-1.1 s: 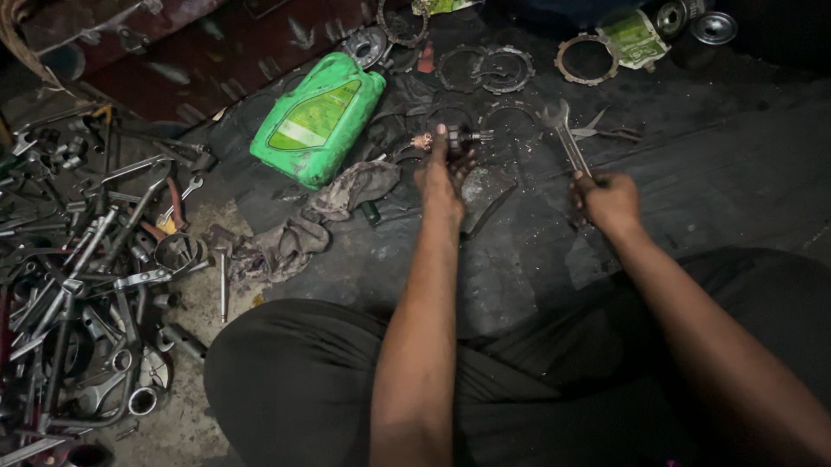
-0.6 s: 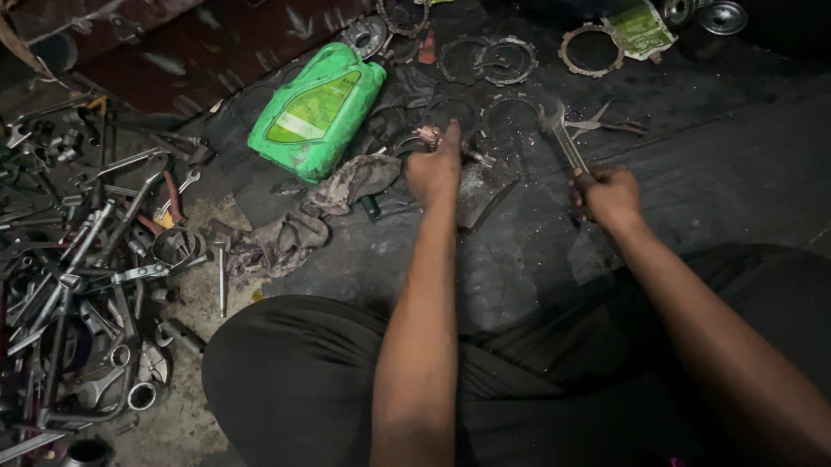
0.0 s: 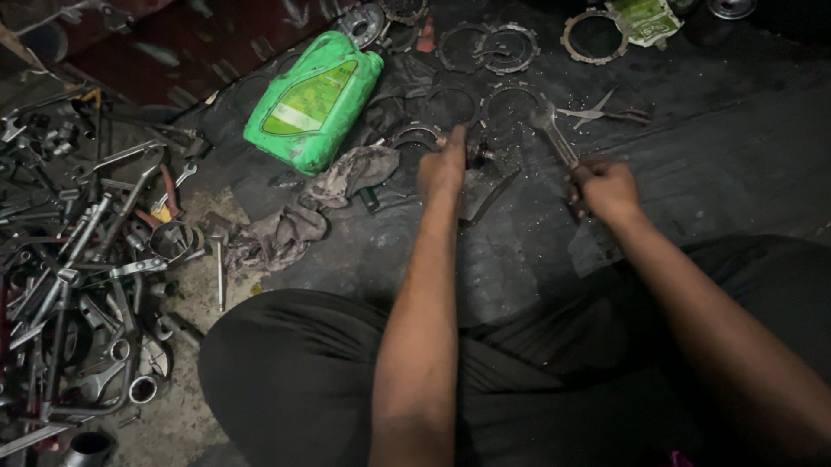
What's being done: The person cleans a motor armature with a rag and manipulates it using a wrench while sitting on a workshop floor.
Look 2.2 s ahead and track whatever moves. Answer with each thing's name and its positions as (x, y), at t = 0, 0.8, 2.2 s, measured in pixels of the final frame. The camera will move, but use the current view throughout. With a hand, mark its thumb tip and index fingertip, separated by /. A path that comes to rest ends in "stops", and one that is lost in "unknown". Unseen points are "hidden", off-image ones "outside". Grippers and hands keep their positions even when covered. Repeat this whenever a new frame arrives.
small motor armature with copper windings: (467, 152) (463, 170) (466, 164)
left hand: (461, 127)/(449, 162) (467, 156)/(421, 152) (454, 173)/(446, 165)

